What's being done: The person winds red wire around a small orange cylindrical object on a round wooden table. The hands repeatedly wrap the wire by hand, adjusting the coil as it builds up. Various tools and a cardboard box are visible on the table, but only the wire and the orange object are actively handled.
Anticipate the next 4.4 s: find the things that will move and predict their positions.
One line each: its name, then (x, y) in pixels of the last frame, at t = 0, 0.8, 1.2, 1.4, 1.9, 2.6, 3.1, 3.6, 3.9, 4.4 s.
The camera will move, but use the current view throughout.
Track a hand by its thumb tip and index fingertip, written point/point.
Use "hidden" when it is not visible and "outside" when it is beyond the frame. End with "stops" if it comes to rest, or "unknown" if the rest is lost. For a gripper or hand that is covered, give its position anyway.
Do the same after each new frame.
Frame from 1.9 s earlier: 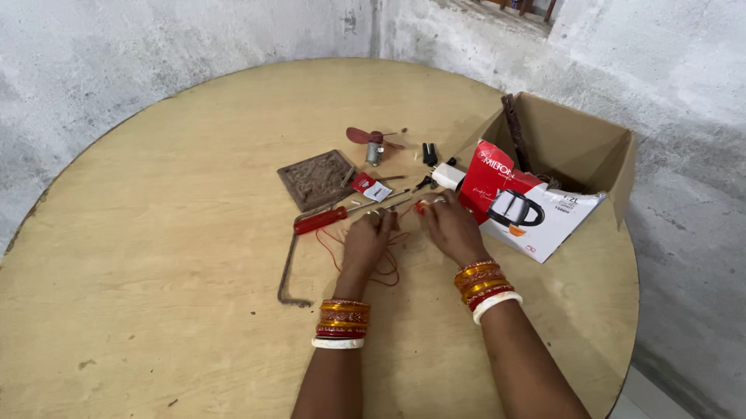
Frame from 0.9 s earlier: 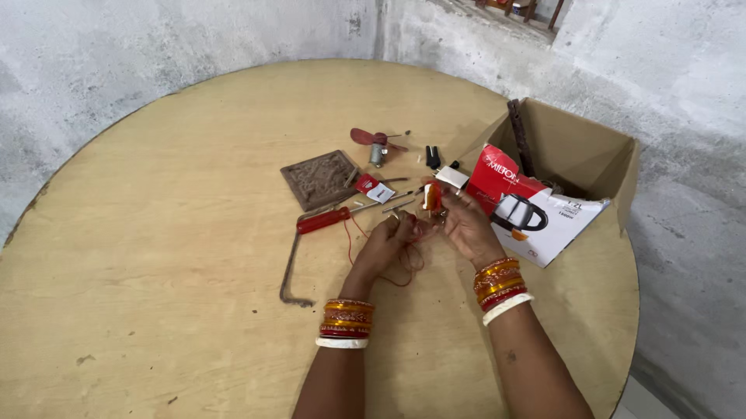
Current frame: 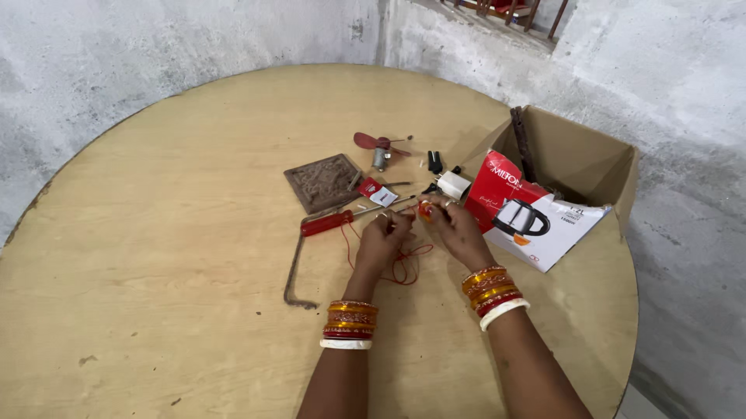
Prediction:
small orange cylindrical spool: (425, 211) (418, 215) (428, 208) (434, 205) (427, 210) (426, 205) (425, 205) (423, 204) (434, 202) (415, 234)
thin red wire: (402, 261) (401, 258) (401, 258) (386, 258) (373, 261) (353, 270) (356, 269) (355, 270) (362, 272) (342, 265)
left hand: (405, 220)/(406, 226) (403, 214)/(404, 209) (395, 204)/(396, 208) (383, 201)/(389, 212) (380, 200)/(390, 204) (420, 223)/(423, 225) (418, 224)/(420, 234) (415, 223)/(416, 222) (416, 224)/(421, 229) (401, 223)/(395, 220)
right hand: (429, 209)/(420, 199) (428, 208)/(413, 199) (438, 202)/(424, 193) (444, 199)/(429, 191) (435, 205)/(424, 195) (432, 204)/(426, 193) (438, 204)/(428, 190) (430, 202)/(425, 186) (440, 198)/(436, 185) (418, 239)/(405, 225)

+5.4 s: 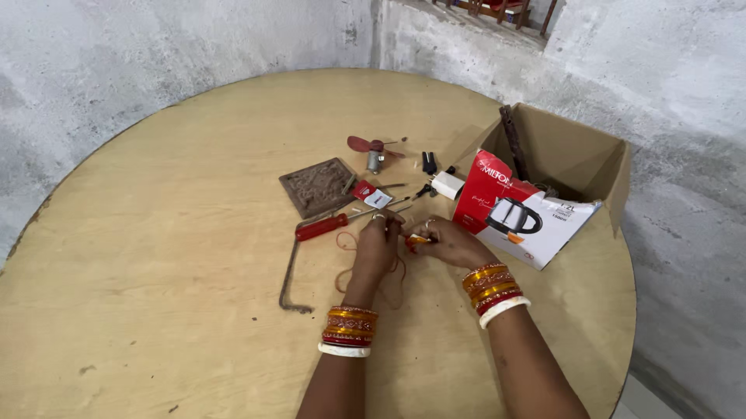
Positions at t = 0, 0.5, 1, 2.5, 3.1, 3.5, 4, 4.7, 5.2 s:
small orange cylindrical spool: (417, 241) (427, 222) (434, 215) (434, 215) (428, 209) (421, 217) (410, 237) (423, 224) (417, 227)
thin red wire: (351, 268) (381, 265) (374, 259) (417, 237) (355, 253) (347, 256) (323, 262) (334, 266) (326, 266)
left hand: (397, 220)/(399, 219) (389, 223)/(399, 232) (373, 215)/(373, 218) (416, 238)/(418, 237) (423, 249)/(414, 249) (410, 237)/(404, 240) (388, 228)/(382, 229) (401, 225)/(408, 225) (394, 231)/(396, 237)
right hand: (416, 250)/(407, 233) (420, 230)/(416, 216) (430, 216)/(431, 208) (435, 212)/(428, 206) (438, 211)/(431, 197) (431, 213)/(422, 203) (411, 246)/(404, 231) (429, 223)/(425, 211) (427, 225)/(417, 214)

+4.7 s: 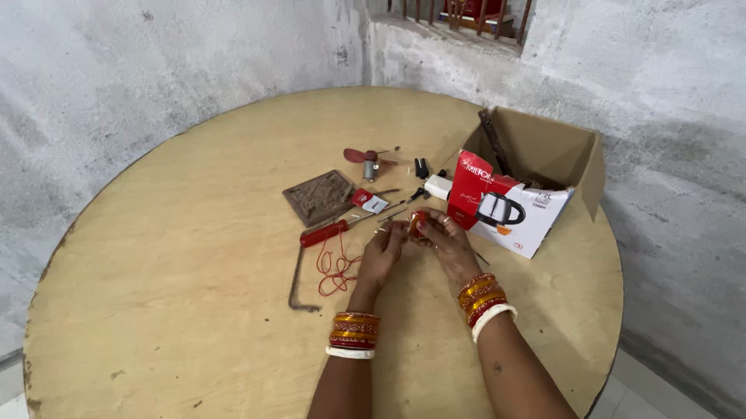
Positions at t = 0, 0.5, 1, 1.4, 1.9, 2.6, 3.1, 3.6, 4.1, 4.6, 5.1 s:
small orange cylindrical spool: (418, 225) (413, 228) (400, 247) (410, 232) (416, 221) (413, 229) (403, 250) (412, 233) (421, 218) (419, 220) (402, 248)
thin red wire: (337, 270) (329, 271) (317, 265) (321, 267) (336, 274) (335, 273) (322, 272) (343, 258) (355, 261) (352, 258) (334, 260)
left hand: (398, 227)/(405, 227) (392, 234)/(394, 240) (378, 225)/(378, 234) (396, 234)/(395, 235) (408, 237)/(406, 244) (395, 235)/(396, 239) (387, 239)/(383, 246) (402, 239)/(397, 238) (412, 236)/(414, 246) (406, 237)/(408, 246) (387, 236)/(382, 242)
right hand: (424, 224)/(420, 213) (422, 226)/(413, 217) (404, 249)/(395, 238) (412, 235)/(405, 223) (423, 221)/(417, 208) (424, 228)/(411, 219) (407, 251)/(396, 240) (413, 235)/(406, 224) (430, 212)/(421, 208) (431, 217)/(420, 209) (406, 248)/(397, 238)

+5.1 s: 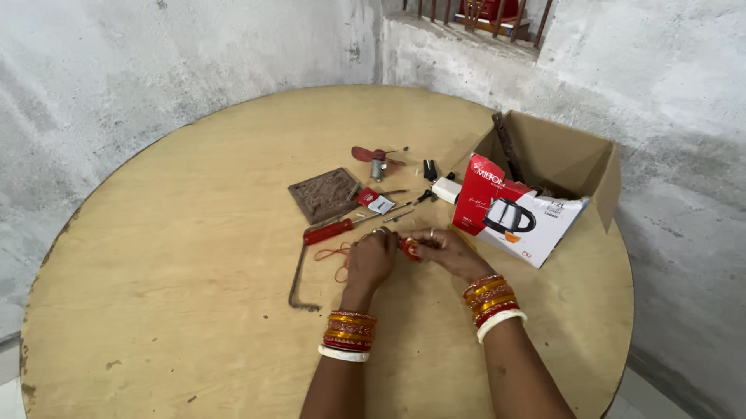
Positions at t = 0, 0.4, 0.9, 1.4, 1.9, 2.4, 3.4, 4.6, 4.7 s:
small orange cylindrical spool: (410, 248) (421, 230) (425, 220) (426, 217) (423, 223) (469, 201) (441, 213) (429, 216) (426, 214)
thin red wire: (340, 257) (353, 268) (362, 278) (413, 233) (420, 239) (427, 221) (417, 233) (350, 285) (350, 285)
left hand: (395, 235)/(389, 241) (410, 236)/(409, 239) (415, 237)/(416, 247) (413, 233)/(418, 242) (412, 234)/(413, 242) (387, 251)/(379, 247) (409, 230)/(407, 241) (421, 238)/(420, 247) (421, 239)/(420, 249)
right hand: (414, 248)/(405, 237) (424, 233)/(418, 221) (436, 219)/(427, 208) (438, 216)/(428, 206) (435, 219)/(425, 205) (484, 200)/(476, 186) (450, 212)/(442, 200) (439, 214)/(433, 199) (439, 213)/(431, 199)

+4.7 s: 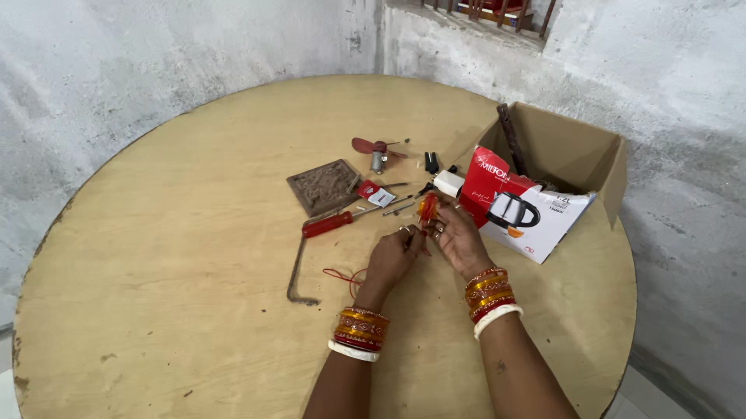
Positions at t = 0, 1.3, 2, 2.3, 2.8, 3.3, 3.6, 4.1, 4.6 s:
small orange cylindrical spool: (427, 209) (412, 230) (410, 240) (424, 221) (420, 220) (414, 232) (410, 235) (430, 213) (427, 212)
thin red wire: (349, 279) (335, 284) (317, 291) (318, 298) (364, 287) (387, 274) (389, 273) (397, 284) (400, 290)
left hand: (421, 234)/(419, 245) (401, 232)/(399, 236) (390, 234)/(384, 242) (391, 239)/(387, 241) (375, 214)/(376, 219) (373, 213)/(370, 214) (385, 215)/(380, 216) (412, 231)/(408, 231) (416, 237)/(419, 234)
right hand: (439, 208)/(432, 194) (417, 235)/(408, 218) (414, 249)/(400, 231) (421, 230)/(413, 211) (423, 224)/(417, 204) (419, 235)/(410, 216) (412, 246)/(403, 221) (427, 221)/(429, 207) (431, 218)/(433, 197)

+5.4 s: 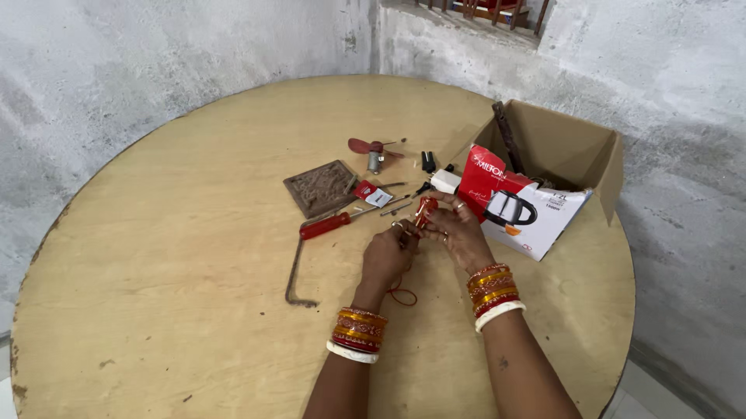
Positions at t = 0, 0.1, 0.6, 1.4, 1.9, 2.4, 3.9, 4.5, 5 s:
small orange cylindrical spool: (424, 213) (423, 211) (416, 215) (408, 216) (415, 216) (434, 203) (414, 214) stops
thin red wire: (401, 291) (403, 290) (406, 272) (408, 272) (420, 273) (414, 248) (410, 223) (352, 269) (351, 261)
left hand: (415, 237)/(417, 235) (417, 235)/(416, 230) (403, 218)/(402, 206) (407, 223)/(403, 211) (416, 227)/(411, 209) (406, 231)/(403, 235) (409, 225)/(405, 225) stops
right hand: (434, 211)/(431, 198) (433, 210)/(431, 196) (421, 218)/(415, 197) (413, 219)/(407, 202) (421, 209)/(414, 200) (444, 199)/(436, 189) (424, 217)/(415, 199) (414, 224)/(406, 205) (415, 220)/(410, 204)

